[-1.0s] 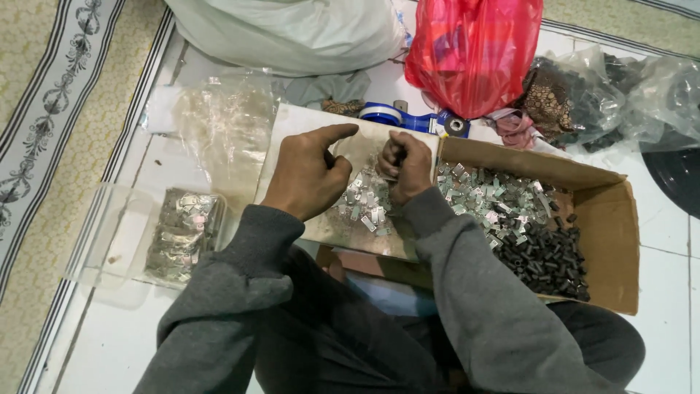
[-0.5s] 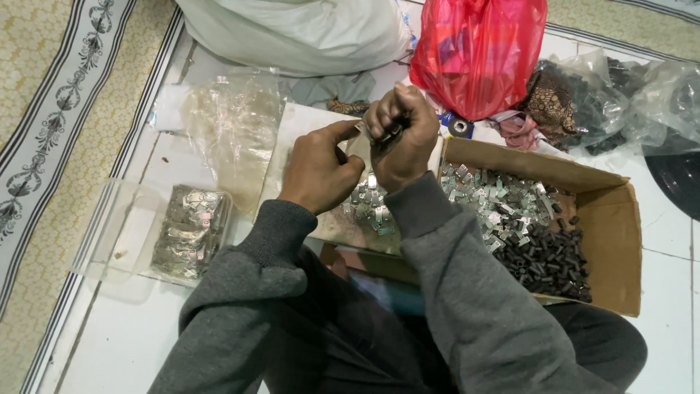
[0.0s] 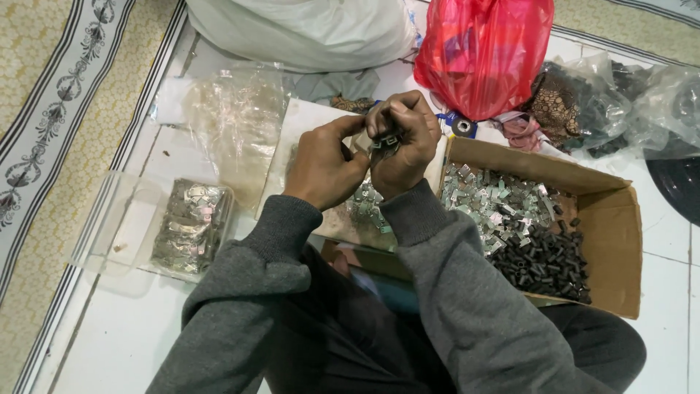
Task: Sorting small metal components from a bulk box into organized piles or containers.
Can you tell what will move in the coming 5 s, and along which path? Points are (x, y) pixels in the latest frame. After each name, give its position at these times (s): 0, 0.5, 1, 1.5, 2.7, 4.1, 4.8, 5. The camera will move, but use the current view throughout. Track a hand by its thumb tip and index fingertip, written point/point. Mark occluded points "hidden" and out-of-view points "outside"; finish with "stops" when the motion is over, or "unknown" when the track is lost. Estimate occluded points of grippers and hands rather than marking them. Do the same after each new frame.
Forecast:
small clear plastic bag: (361, 159) (361, 155) (362, 155) (362, 155) (278, 91) (337, 161) (359, 169) (361, 169)
handful of small metal clips: (385, 142) (386, 160) hidden hidden hidden hidden hidden hidden
handful of small metal clips: (367, 204) (367, 204) (367, 204) (367, 204) (367, 204) (362, 184) (395, 164) (391, 164)
left hand: (357, 152)/(368, 120) (357, 155)/(366, 121) (351, 159)/(362, 126) (355, 157)/(363, 121) (232, 79)/(255, 43) (327, 144)/(343, 115) (349, 151)/(361, 124) (353, 152)/(363, 126)
right hand: (392, 103)/(390, 113) (404, 115)/(370, 109) (419, 96)/(373, 108) (424, 80)/(374, 118) (298, 62)/(303, 69) (351, 170)/(354, 174) (403, 120)/(388, 150) (398, 121)/(386, 150)

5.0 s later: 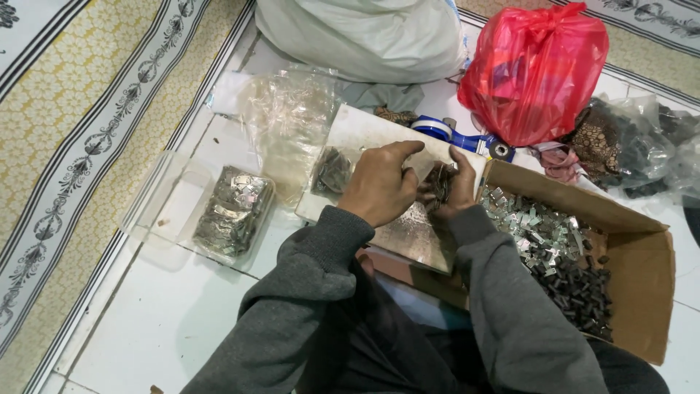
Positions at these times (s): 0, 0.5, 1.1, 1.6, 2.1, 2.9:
handful of small metal clips: (440, 183) (442, 185) (435, 152) (435, 150) (432, 154) (417, 171)
left hand: (409, 168)/(421, 144) (404, 168)/(422, 143) (400, 165)/(411, 132) (404, 170)/(414, 135) (406, 169)/(416, 139) (407, 178)/(419, 142)
right hand: (450, 142)/(433, 168) (456, 154)/(448, 169) (467, 120)/(451, 131) (460, 119)/(442, 130) (471, 121)/(442, 130) (472, 148)/(440, 120)

